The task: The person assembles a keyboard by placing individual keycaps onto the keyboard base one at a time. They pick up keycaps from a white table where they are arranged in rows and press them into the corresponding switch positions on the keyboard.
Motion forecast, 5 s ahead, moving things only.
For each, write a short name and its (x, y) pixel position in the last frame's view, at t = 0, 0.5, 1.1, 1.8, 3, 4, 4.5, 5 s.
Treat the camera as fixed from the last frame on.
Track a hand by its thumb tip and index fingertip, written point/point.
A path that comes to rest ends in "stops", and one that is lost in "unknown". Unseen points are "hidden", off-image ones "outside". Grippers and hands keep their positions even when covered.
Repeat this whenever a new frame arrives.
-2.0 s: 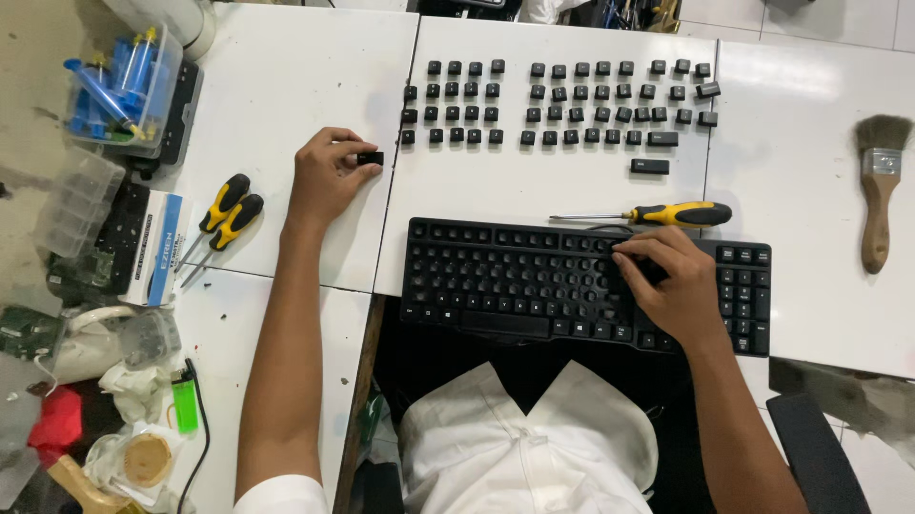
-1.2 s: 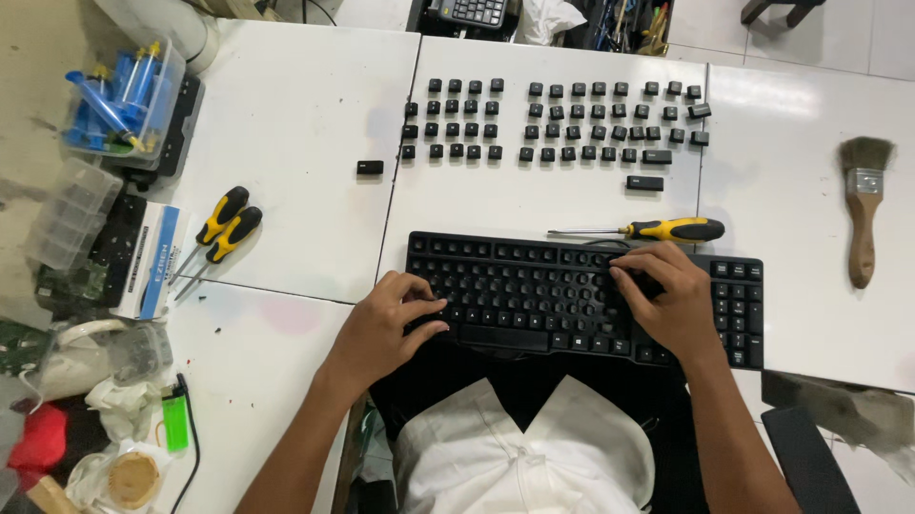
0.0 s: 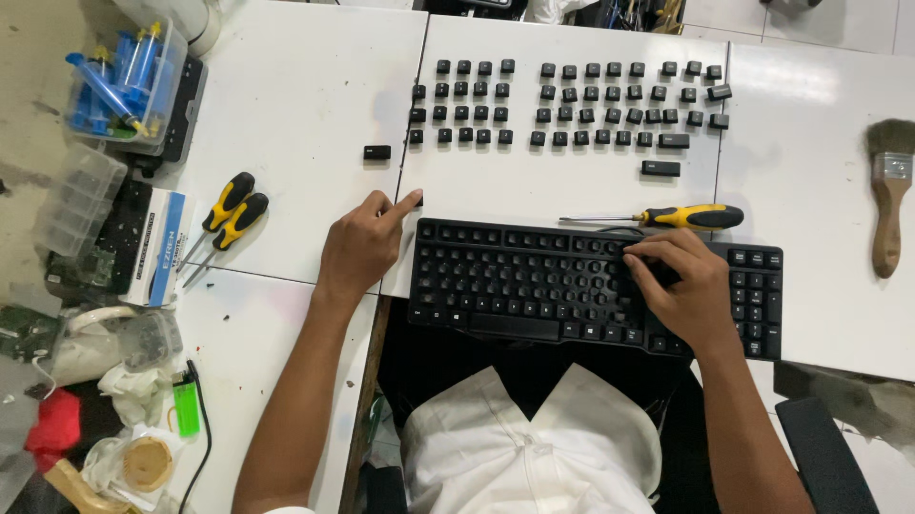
small black keycap: (417, 200) (412, 183) (415, 157) stops
small black keycap: (466, 300) (466, 300) (466, 300) (466, 300) (427, 205) (442, 155) stops
left hand: (393, 216)/(419, 197) (408, 186)/(411, 188) (412, 162)/(411, 165) (457, 249)/(455, 237) (428, 195)/(425, 181) (433, 183)/(444, 161) stops

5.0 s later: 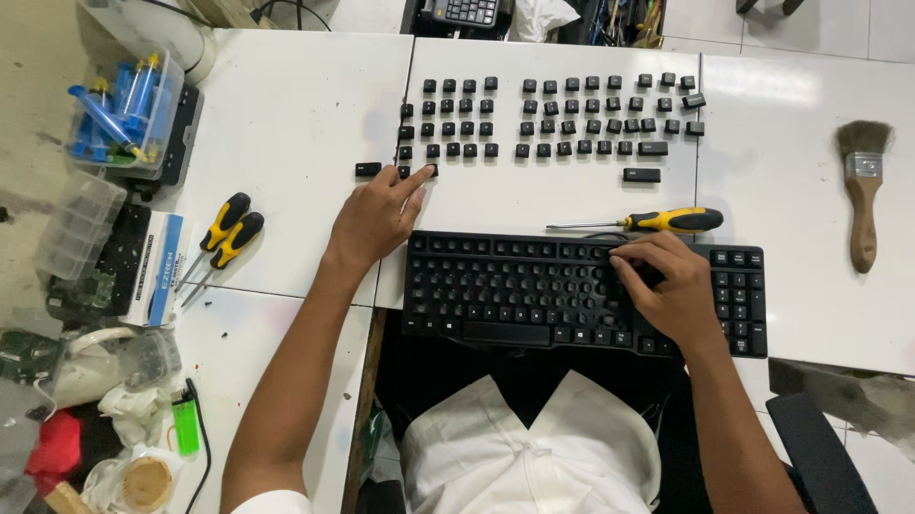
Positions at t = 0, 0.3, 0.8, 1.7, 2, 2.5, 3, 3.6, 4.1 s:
small black keycap: (473, 308) (473, 308) (473, 312) (455, 212) (460, 211) (456, 169) stops
small black keycap: (489, 311) (489, 311) (489, 311) (489, 311) (489, 311) (489, 311) (489, 311) (489, 309) (465, 212)
left hand: (419, 190)/(431, 171) (417, 197)/(435, 176) (476, 321)/(472, 308) (452, 205)/(451, 194) (464, 236)/(460, 214) (478, 198)/(454, 171) (478, 206)/(458, 176) (493, 303)/(492, 296) (463, 205)/(466, 202)

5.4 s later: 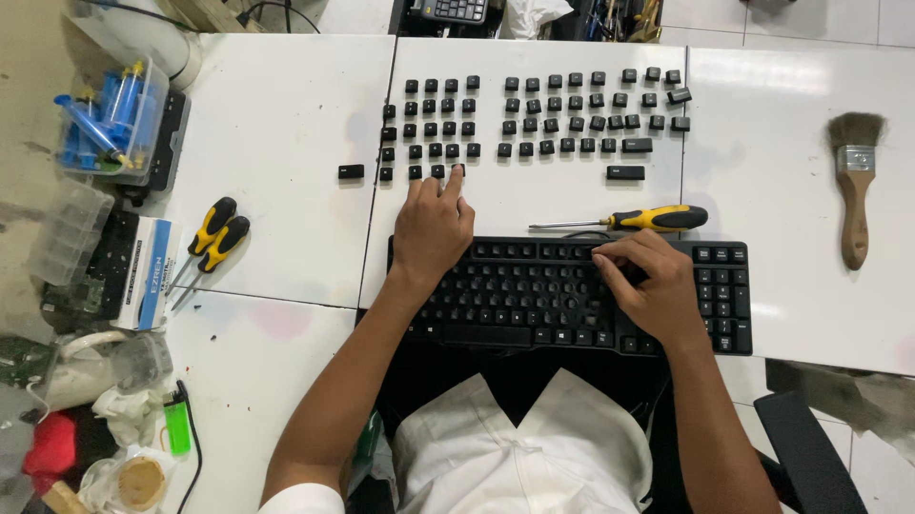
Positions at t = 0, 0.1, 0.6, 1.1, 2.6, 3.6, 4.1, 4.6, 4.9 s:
small black keycap: (485, 314) (485, 314) (485, 314) (464, 226) (477, 169) (484, 167) stops
left hand: (459, 204)/(460, 172) (459, 202)/(459, 170) (492, 329)/(491, 305) (474, 229)/(471, 224) (492, 205)/(478, 170) (470, 210)/(488, 164) (465, 215)/(480, 167) stops

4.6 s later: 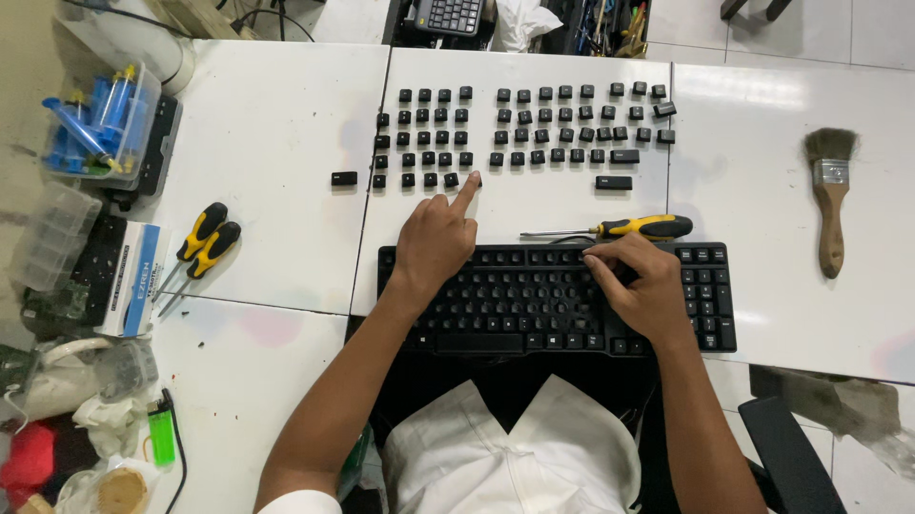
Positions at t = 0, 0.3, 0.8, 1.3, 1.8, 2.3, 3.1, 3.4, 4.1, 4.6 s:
small black keycap: (493, 323) (493, 323) (493, 323) (493, 323) (495, 322) (491, 244) (490, 235) (490, 222) (495, 179) (495, 179)
left hand: (457, 224)/(473, 176) (457, 226)/(475, 176) (438, 219)/(467, 174) (447, 235)/(474, 188) (502, 328)/(500, 315) (497, 254)/(495, 248) (497, 260)/(488, 238) (494, 250)/(488, 226) (488, 205)/(495, 179) (512, 327)/(504, 322)

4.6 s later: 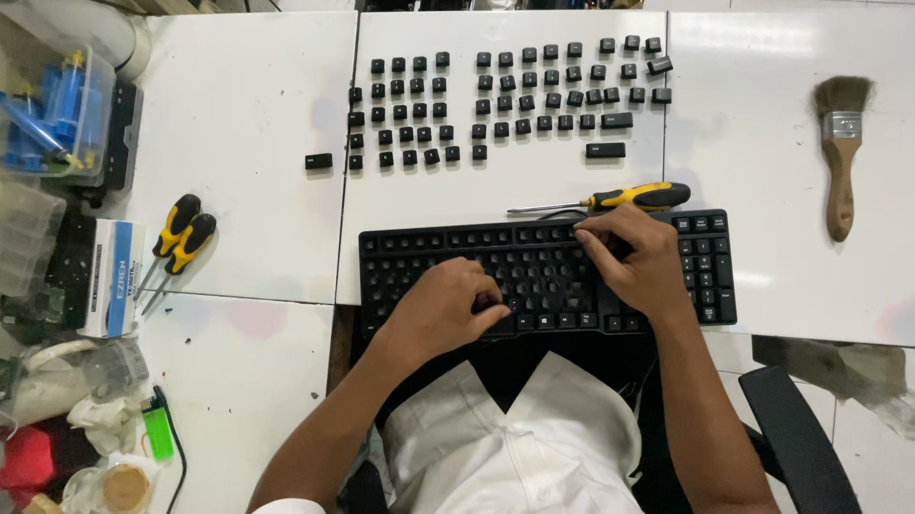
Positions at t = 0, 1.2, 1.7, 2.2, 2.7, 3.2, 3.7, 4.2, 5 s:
small black keycap: (497, 304) (497, 190) (497, 175) (502, 154) stops
small black keycap: (515, 303) (515, 303) (515, 303) (515, 303) (515, 303) (487, 204) (485, 206) (488, 205) (486, 215)
left hand: (502, 309)/(494, 304) (486, 222)/(498, 196) (497, 218)/(500, 175) (491, 201)/(502, 153) (515, 322)/(512, 302) (489, 205)/(492, 195) (476, 207)/(480, 196) (481, 216)/(487, 199) (475, 220)/(495, 212)

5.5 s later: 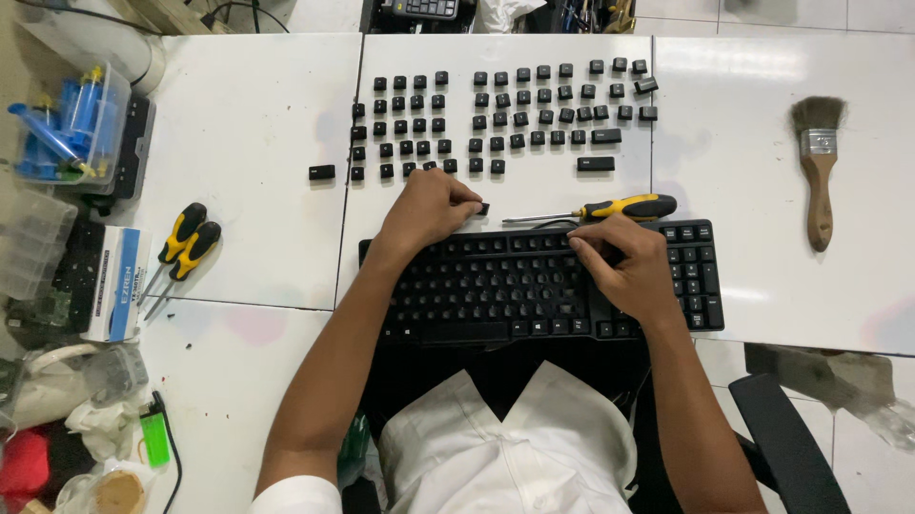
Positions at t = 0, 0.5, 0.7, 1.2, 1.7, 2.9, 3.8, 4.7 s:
small black keycap: (482, 208) (491, 206) (492, 202) (493, 198) (497, 195) (516, 166) stops
left hand: (477, 208)/(482, 202) (481, 207)/(486, 195) (480, 195)/(481, 182) (491, 208)/(491, 194) (491, 211)/(493, 193) (482, 201)/(511, 164) (483, 351)/(484, 325) (378, 346)/(368, 341)
right hand: (573, 237)/(569, 232) (572, 238)/(571, 233) (570, 238)/(570, 233) (571, 238)/(570, 233) (573, 237)/(572, 234) (573, 237)/(570, 232) (571, 240)/(570, 235) (586, 248)/(584, 251)

